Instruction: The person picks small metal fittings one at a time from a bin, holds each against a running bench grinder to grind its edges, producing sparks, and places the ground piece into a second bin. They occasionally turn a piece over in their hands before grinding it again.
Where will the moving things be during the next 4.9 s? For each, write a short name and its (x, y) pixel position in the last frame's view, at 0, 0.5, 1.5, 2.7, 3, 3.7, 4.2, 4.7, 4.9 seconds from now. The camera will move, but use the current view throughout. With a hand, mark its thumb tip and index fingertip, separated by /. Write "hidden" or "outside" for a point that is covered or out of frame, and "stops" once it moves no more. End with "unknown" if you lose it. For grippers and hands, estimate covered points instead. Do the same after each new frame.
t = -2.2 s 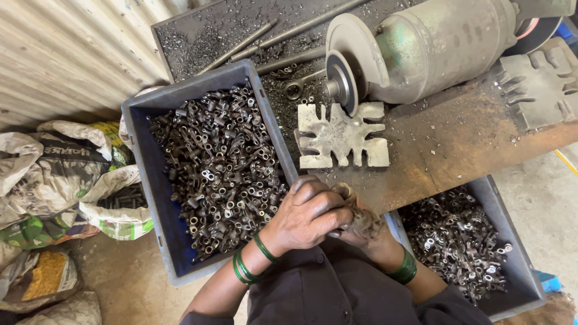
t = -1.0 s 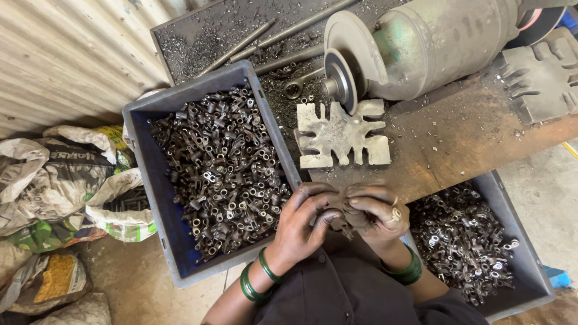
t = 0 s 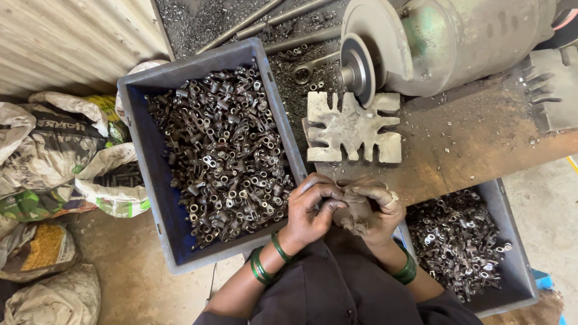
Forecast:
dirty brown rag: (354, 213) (348, 215) (354, 208) (332, 204) (343, 193) (338, 194) (360, 195) (358, 191) (360, 186)
left hand: (343, 201)/(338, 197) (337, 201)/(335, 197) (344, 202)/(341, 187) (324, 192)/(323, 188) (334, 204)/(331, 186) (335, 211)/(334, 193) (352, 214)/(348, 195) (352, 211)/(351, 189) (351, 210)/(352, 187)
right hand: (341, 219)/(355, 191) (340, 203)/(351, 193) (347, 197)/(355, 191) (327, 190)/(337, 186) (337, 183)/(344, 175) (341, 182)/(340, 167) (357, 182)/(361, 181) (356, 187)/(360, 169) (357, 172)/(361, 168)

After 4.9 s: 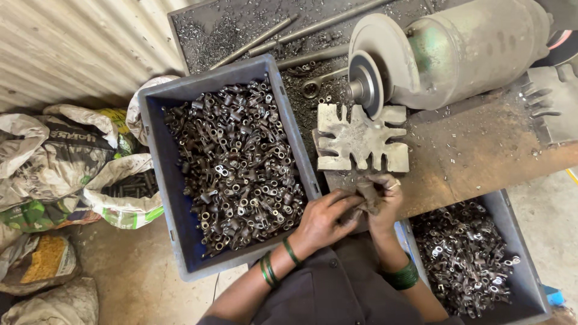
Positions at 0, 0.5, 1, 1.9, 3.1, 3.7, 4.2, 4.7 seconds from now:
dirty brown rag: (368, 197) (366, 199) (376, 198) (326, 216) (331, 215) (329, 211) (386, 159) (385, 151)
handful of small metal fittings: hidden hidden hidden (215, 157) (299, 202) (302, 184) (290, 172) (285, 171)
small two-holed metal fitting: hidden hidden hidden hidden (310, 215) (321, 197) (375, 142) (379, 132)
left hand: (359, 220)/(361, 197) (362, 214)/(358, 199) (292, 186)/(289, 180) (212, 146)/(223, 147) (315, 195)/(305, 186) (315, 180)/(309, 171) (289, 172)/(286, 156) (283, 172)/(283, 161)
right hand: (364, 183)/(368, 180) (365, 191)/(370, 186) (369, 189)/(372, 184) (317, 210)/(316, 200) (316, 217)/(316, 194) (322, 208)/(318, 192) (388, 156)/(391, 142) (388, 151)/(394, 136)

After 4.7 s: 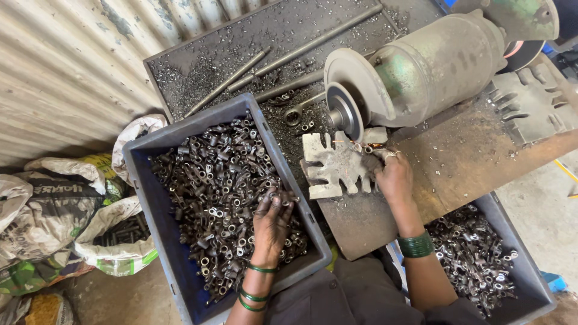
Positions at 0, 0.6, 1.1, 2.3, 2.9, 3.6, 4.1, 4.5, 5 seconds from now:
dirty brown rag: (372, 165) (374, 161) (375, 162) (449, 199) (373, 183) (379, 167) (378, 159) (372, 157) (380, 163)
small two-holed metal fitting: hidden hidden hidden (280, 197) (367, 166) (368, 152) (368, 146) (364, 142) (366, 148)
handful of dark metal fittings: hidden hidden hidden hidden hidden hidden (248, 198) (245, 198) (234, 213)
left hand: (276, 200)/(275, 189) (274, 203)/(272, 194) (271, 199)/(269, 190) (274, 192)/(276, 188) (296, 209)/(273, 185) (251, 202)/(243, 198) (263, 208)/(259, 195) (256, 201)/(249, 192) (218, 196)/(224, 190)
right hand: (375, 165)/(378, 150) (379, 159)/(379, 145) (370, 156)/(379, 151) (445, 197)/(447, 187) (374, 182)/(367, 164) (384, 171)/(381, 153) (385, 162)/(383, 145) (380, 160)/(378, 144) (376, 157)/(382, 148)

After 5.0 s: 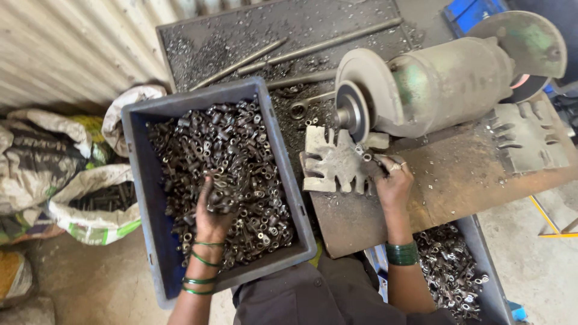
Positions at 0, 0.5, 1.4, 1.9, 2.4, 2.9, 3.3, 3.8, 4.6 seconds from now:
dirty brown rag: (374, 170) (373, 170) (323, 238) (330, 236) (367, 177) (371, 172) (367, 171) (369, 168) (364, 172)
handful of dark metal fittings: (223, 196) (269, 209) (289, 222) (290, 222) (282, 221) (283, 229) (284, 230) (289, 225) (283, 221)
small two-holed metal fitting: hidden hidden (299, 218) (304, 221) (363, 160) (368, 156) (361, 158) stops
left hand: (210, 176)/(217, 172) (260, 195)/(265, 180) (302, 225)/(304, 204) (304, 228)/(303, 205) (266, 200)/(278, 204) (268, 212)/(279, 214) (271, 215)/(280, 210) (273, 215)/(284, 201) (272, 211)/(278, 205)
right hand: (371, 164)/(378, 156) (370, 165)/(378, 160) (322, 233)/(316, 206) (321, 228)/(314, 213) (372, 178)/(374, 165) (377, 175)/(379, 160) (376, 175)/(375, 159) (375, 169)/(375, 154) (361, 166)/(369, 160)

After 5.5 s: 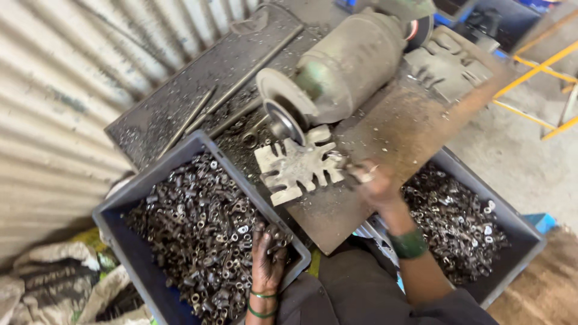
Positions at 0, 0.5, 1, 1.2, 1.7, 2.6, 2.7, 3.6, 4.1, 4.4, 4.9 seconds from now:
dirty brown rag: (353, 179) (337, 175) (332, 179) (330, 179) (315, 221) (294, 243) (294, 243) (317, 226) (329, 221) (332, 230) (334, 232)
handful of dark metal fittings: (275, 242) (281, 230) (278, 230) (274, 231) (268, 241) (273, 251) (272, 251) (287, 244) (293, 229) (289, 239) (293, 240)
small two-holed metal fitting: hidden hidden hidden hidden hidden hidden hidden hidden hidden (289, 230) (304, 231)
left hand: (268, 234)/(264, 222) (288, 224)/(267, 195) (287, 232)/(267, 198) (281, 234)/(264, 203) (259, 223)/(272, 205) (285, 236)/(283, 230) (284, 236)/(284, 232) (300, 233)/(294, 225) (302, 222)/(300, 212) (297, 233)/(289, 219) (312, 238)/(306, 225)
right hand: (349, 177)/(353, 163) (335, 181)/(330, 152) (324, 177)/(329, 155) (325, 178)/(332, 159) (304, 216)/(308, 210) (287, 238)/(291, 233) (286, 239)/(288, 234) (307, 220)/(309, 214) (321, 207)/(322, 199) (321, 229)/(310, 212) (321, 229)/(315, 230)

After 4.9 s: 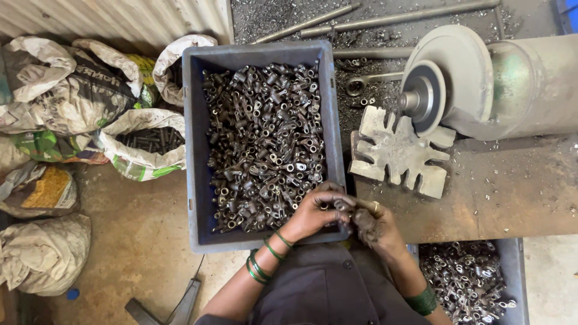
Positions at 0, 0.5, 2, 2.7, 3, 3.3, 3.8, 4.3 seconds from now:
dirty brown rag: (366, 225) (369, 234) (417, 162) (412, 177) (415, 164) (409, 164) (434, 245) (322, 233)
handful of dark metal fittings: (330, 207) (338, 216) (318, 211) (316, 204) (315, 207) (316, 207) (295, 191) (284, 188)
small two-holed metal fitting: (342, 206) (344, 231) (412, 144) (415, 156) (409, 146) (409, 146) hidden hidden
left hand: (348, 218)/(352, 204) (340, 236)/(356, 225) (309, 197)/(322, 194) (309, 192)/(323, 188) (311, 195)/(326, 189) (315, 200)/(324, 188) (297, 196)/(302, 176) (296, 190)/(301, 175)
right hand: (357, 214)/(349, 210) (359, 225)/(351, 226) (421, 162)/(429, 148) (418, 169)/(425, 163) (410, 156)/(422, 152) (406, 154)/(419, 152) (469, 255)/(456, 232) (320, 226)/(322, 211)

